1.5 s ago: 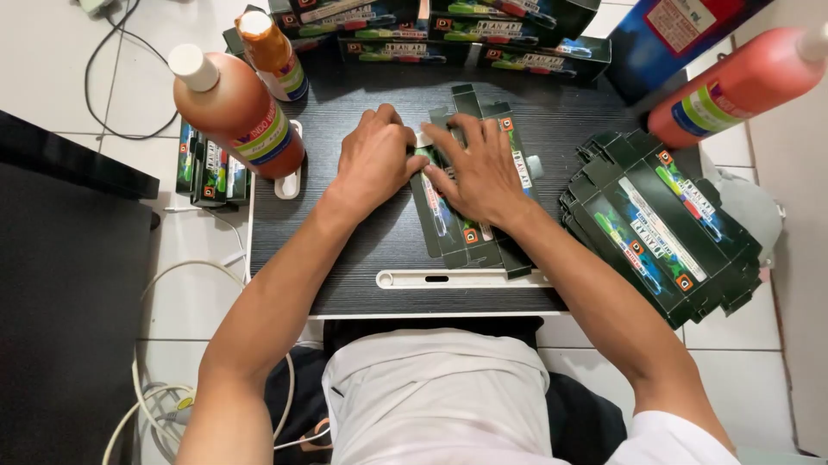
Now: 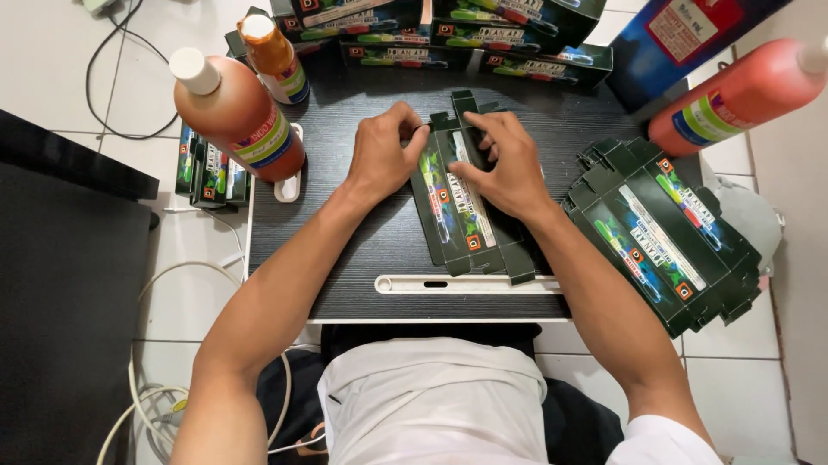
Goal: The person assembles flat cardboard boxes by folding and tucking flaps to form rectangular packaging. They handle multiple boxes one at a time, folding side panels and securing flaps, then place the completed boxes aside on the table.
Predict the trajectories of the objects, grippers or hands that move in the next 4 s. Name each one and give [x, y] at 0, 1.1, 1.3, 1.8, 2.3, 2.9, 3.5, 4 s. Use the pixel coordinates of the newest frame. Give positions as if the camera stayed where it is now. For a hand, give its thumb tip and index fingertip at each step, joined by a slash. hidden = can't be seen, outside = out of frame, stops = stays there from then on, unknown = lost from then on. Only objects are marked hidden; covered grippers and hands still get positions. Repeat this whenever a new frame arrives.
left hand: [427, 130]/[419, 131] [433, 127]/[430, 84] [430, 141]/[441, 99] [428, 141]/[434, 149] [439, 165]/[429, 154] [428, 148]/[439, 142] [439, 144]/[432, 152] [434, 151]/[432, 154]
right hand: [452, 168]/[467, 113] [442, 170]/[468, 114] [447, 170]/[469, 114] [445, 174]/[460, 147] [438, 179]/[448, 142] [439, 176]/[453, 130] [437, 173]/[455, 140] [439, 171]/[445, 140]

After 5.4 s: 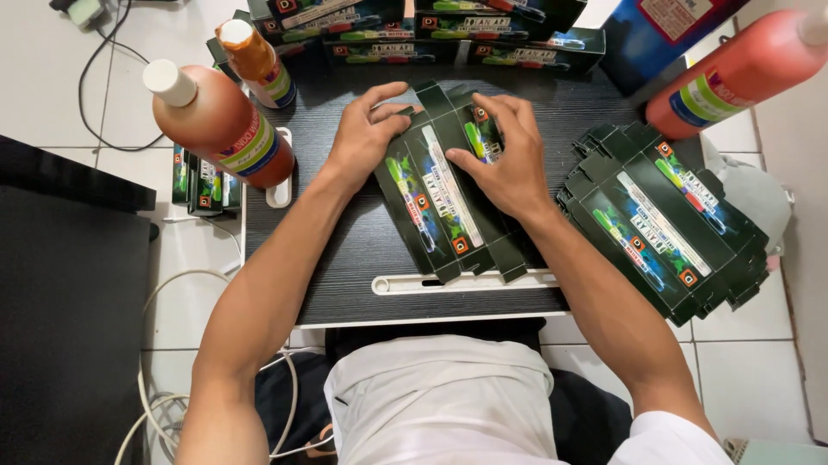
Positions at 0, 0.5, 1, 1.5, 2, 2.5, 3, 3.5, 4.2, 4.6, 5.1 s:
left hand: [408, 118]/[408, 88] [414, 145]/[426, 130] [428, 164]/[438, 149] [425, 163]/[428, 160] [434, 171]/[430, 161] [427, 119]/[429, 106] [430, 120]/[430, 109] [440, 117]/[437, 111] [400, 92]/[405, 77] [439, 125]/[425, 78] [440, 142]/[448, 136]
right hand: [451, 152]/[475, 96] [445, 168]/[462, 126] [452, 158]/[434, 138] [452, 153]/[441, 135] [456, 149]/[442, 137] [457, 141]/[447, 111] [448, 147]/[444, 115] [451, 155]/[445, 113] [457, 142]/[470, 98] [457, 140]/[465, 109] [480, 141]/[474, 117]

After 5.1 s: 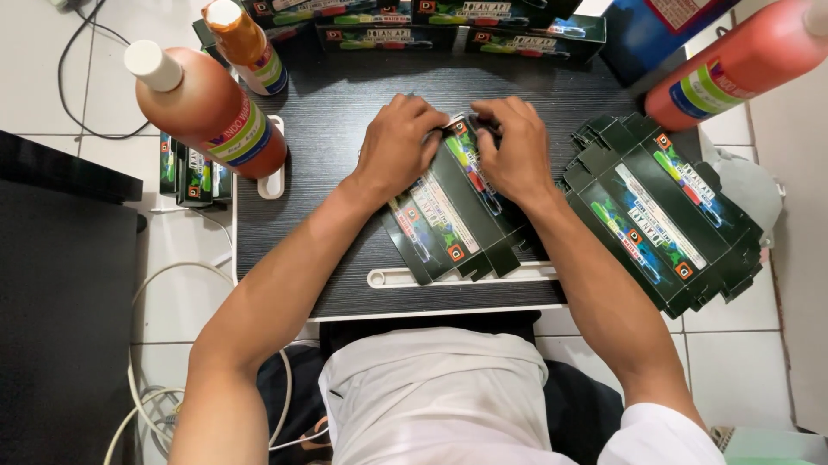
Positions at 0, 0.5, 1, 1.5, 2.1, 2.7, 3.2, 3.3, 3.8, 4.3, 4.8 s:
dark green printed cardboard box blank: [449, 191] [448, 189] [448, 191] [457, 188] [515, 55] [470, 188] [445, 203] [449, 200] [448, 206] stops
left hand: [438, 133]/[446, 126] [455, 156]/[441, 127] [457, 158]/[435, 135] [443, 98]/[430, 112] [421, 95]/[414, 89] [417, 135]/[427, 128] [430, 129]/[430, 104] [432, 126]/[426, 96] [435, 135]/[444, 121] [446, 164]/[446, 139] [446, 173]/[437, 148]
right hand: [479, 132]/[473, 108] [469, 147]/[451, 126] [477, 136]/[462, 119] [459, 138]/[475, 92] [570, 79]/[588, 83] [527, 111]/[511, 104] [478, 160]/[479, 143] [474, 156]/[472, 131] [462, 157]/[471, 131] [460, 159]/[452, 131] [461, 155]/[448, 134]

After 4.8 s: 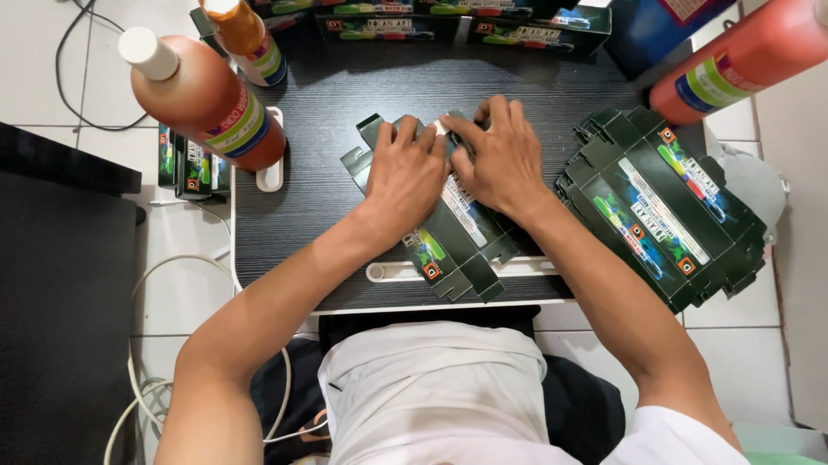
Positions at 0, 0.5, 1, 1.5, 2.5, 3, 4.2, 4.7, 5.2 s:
dark green printed cardboard box blank: [445, 203] [447, 202] [446, 202] [454, 195] [462, 207] [460, 210] [462, 212] [462, 206] [467, 196]
left hand: [447, 166]/[437, 141] [447, 165]/[437, 142] [444, 137]/[438, 112] [445, 131]/[434, 80] [416, 129]/[428, 121] [434, 154]/[427, 163] [443, 147]/[433, 145] [443, 130]/[418, 77] [429, 136]/[424, 74]
right hand: [462, 148]/[449, 126] [459, 149]/[439, 126] [471, 131]/[457, 104] [477, 106]/[480, 107] [479, 132]/[458, 136] [463, 148]/[446, 148] [479, 135]/[460, 115] [470, 116]/[476, 122] [472, 121]/[477, 107]

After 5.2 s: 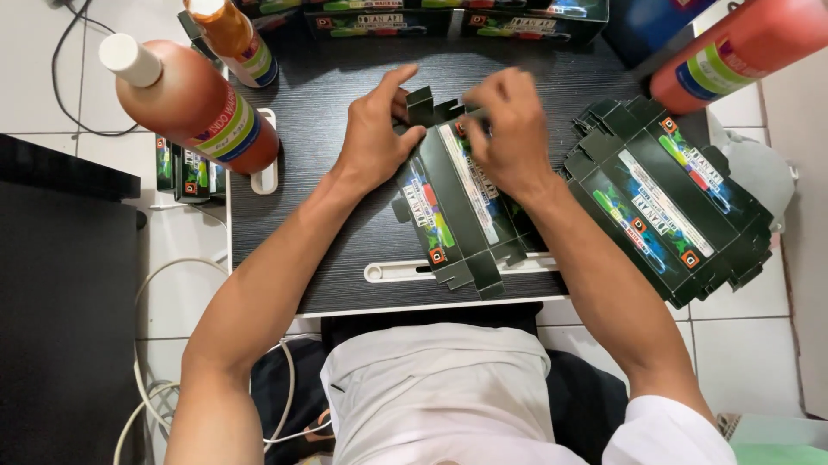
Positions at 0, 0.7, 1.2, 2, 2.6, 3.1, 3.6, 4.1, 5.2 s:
left hand: [423, 132]/[415, 69] [434, 178]/[418, 151] [432, 185]/[420, 149] [429, 131]/[426, 112] [416, 101]/[414, 86] [433, 104]/[427, 90] [426, 94]/[403, 67] [419, 151]/[409, 126] [435, 153]/[425, 98]
right hand: [466, 116]/[471, 102] [458, 120]/[445, 109] [450, 134]/[427, 131] [455, 136]/[440, 116] [443, 140]/[432, 119] [441, 142]/[435, 125] [437, 139]/[429, 119] [440, 132]/[433, 106] [445, 127]/[438, 96]

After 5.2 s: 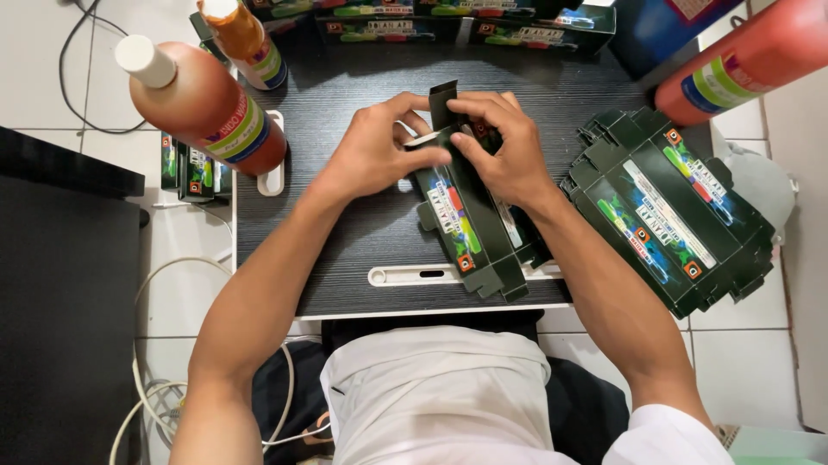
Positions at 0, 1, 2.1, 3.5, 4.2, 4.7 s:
dark green printed cardboard box blank: [479, 199] [463, 123] [441, 146] [457, 123] [470, 137] [460, 154]
left hand: [444, 159]/[435, 105] [450, 114]/[433, 132] [460, 148]/[468, 135] [463, 142]/[471, 148] [447, 149]/[422, 127] [452, 132]/[440, 60]
right hand: [454, 134]/[448, 103] [519, 105]/[536, 69] [457, 93]/[472, 47] [499, 62]/[494, 48] [485, 96]/[517, 83] [487, 94]/[484, 103]

